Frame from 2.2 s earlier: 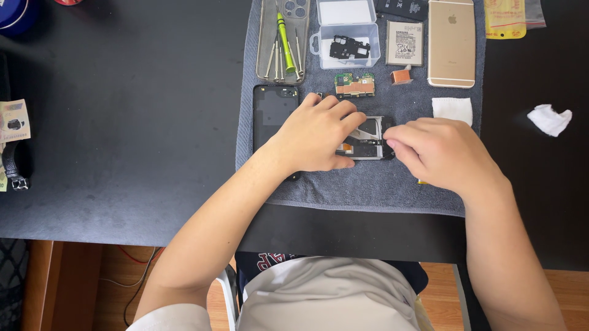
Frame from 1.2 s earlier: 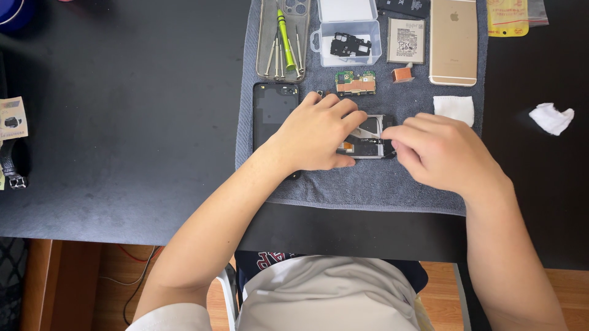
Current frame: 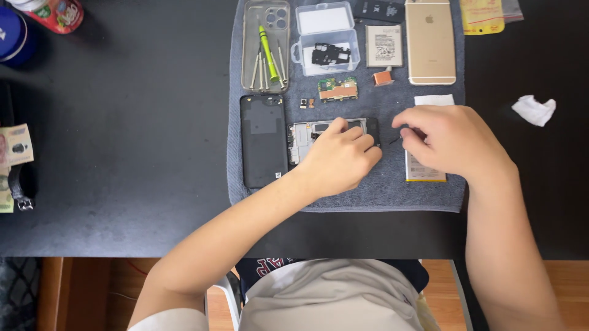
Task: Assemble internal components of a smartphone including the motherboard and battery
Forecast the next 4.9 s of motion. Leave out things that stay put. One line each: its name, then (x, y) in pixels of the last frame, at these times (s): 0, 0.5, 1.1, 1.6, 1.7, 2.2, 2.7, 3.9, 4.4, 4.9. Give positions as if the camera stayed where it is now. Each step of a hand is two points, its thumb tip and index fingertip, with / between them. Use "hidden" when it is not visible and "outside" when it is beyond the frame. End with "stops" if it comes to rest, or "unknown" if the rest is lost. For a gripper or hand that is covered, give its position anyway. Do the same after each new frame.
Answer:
small silver screwdriver: (403, 136) (407, 132) (408, 132) (406, 132) (406, 132) (408, 131) (407, 132) (406, 112) (395, 115) (390, 115)
black plastic speaker cover: (374, 134) (374, 134) (374, 134) (374, 134) (374, 134) (374, 134) (374, 134) (374, 134) (371, 168) (355, 172)
left hand: (356, 150)/(358, 162) (372, 162)/(372, 163) (370, 158)/(372, 160) (363, 153)/(364, 154) (365, 153)/(370, 157) (374, 156)/(370, 149) (301, 42)/(313, 39) (359, 171)/(371, 112) (328, 170)/(370, 134) (302, 161)/(347, 115)
right hand: (410, 131)/(398, 126) (411, 131)/(397, 126) (410, 130)/(396, 128) (407, 130)/(398, 128) (408, 130)/(397, 128) (410, 130)/(399, 127) (406, 130)/(399, 132) (407, 114)/(402, 110) (395, 122)/(390, 116) (374, 165)/(368, 159)

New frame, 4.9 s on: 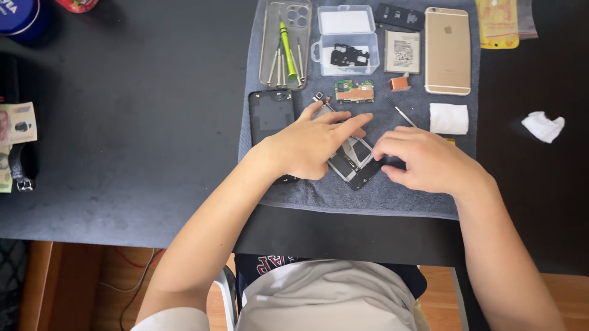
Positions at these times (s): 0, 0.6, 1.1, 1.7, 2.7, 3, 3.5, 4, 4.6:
right hand: (386, 169)/(381, 162) (381, 172)/(375, 167) (380, 173)/(374, 172) (380, 174)/(371, 170) (372, 172)/(373, 178) (373, 172)/(371, 178) (371, 174)/(374, 180) stops

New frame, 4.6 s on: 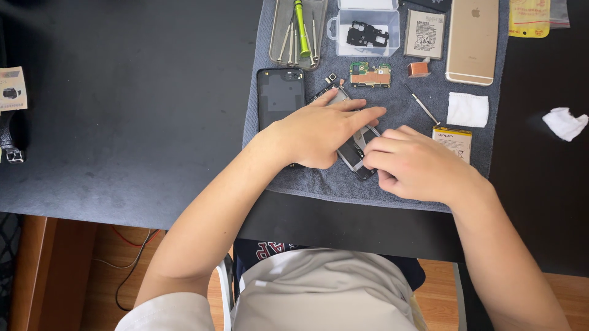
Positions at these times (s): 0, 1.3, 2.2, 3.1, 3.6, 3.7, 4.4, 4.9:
opened smartphone chassis: (351, 136) (351, 136) (351, 136) (361, 150) (363, 150) (363, 150) (360, 137) (359, 136)
black plastic speaker cover: (369, 170) (372, 171) (385, 162) (376, 38) stops
left hand: (327, 150)/(380, 113) (329, 152)/(381, 114) (329, 151)/(381, 116) (353, 172)/(393, 119) (351, 170)/(392, 119) (350, 170)/(389, 119) (341, 165)/(348, 114) (377, 147)/(380, 139)
right hand: (381, 167)/(381, 173) (383, 174)/(377, 169) (389, 169)/(384, 162) (416, 64)/(416, 58) (406, 44)/(400, 37) (424, 60)/(417, 55) (418, 143)/(410, 135) (395, 166)/(404, 118)

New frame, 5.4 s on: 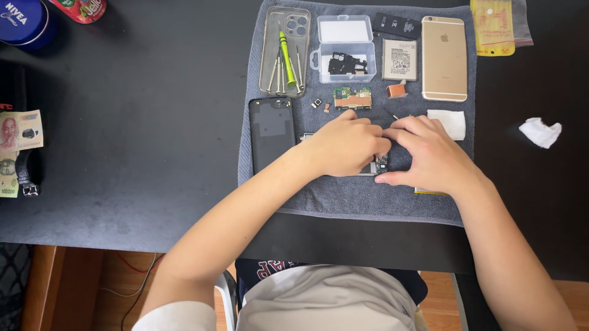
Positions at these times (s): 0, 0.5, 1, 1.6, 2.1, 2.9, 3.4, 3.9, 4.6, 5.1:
left hand: (370, 157)/(374, 158) (372, 160)/(375, 162) (369, 165)/(384, 162) (366, 162)/(391, 155) (363, 154)/(382, 147) (379, 164)/(374, 158) (383, 156)/(373, 166) (388, 156)/(379, 162) (387, 155)/(372, 166) (391, 157)/(380, 163)

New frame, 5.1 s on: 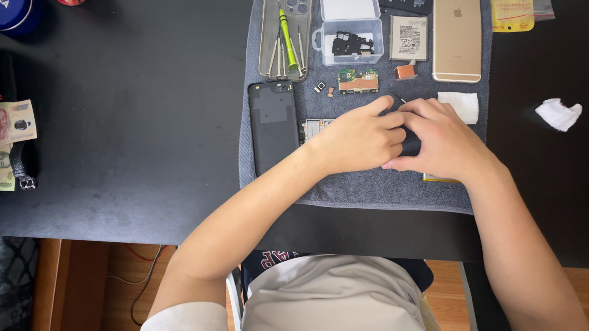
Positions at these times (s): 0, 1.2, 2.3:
left hand: (398, 143)/(387, 150) (373, 147)/(372, 148) (343, 167)/(359, 116)
right hand: (389, 168)/(390, 128) (386, 169)/(386, 121) (389, 169)/(392, 141)

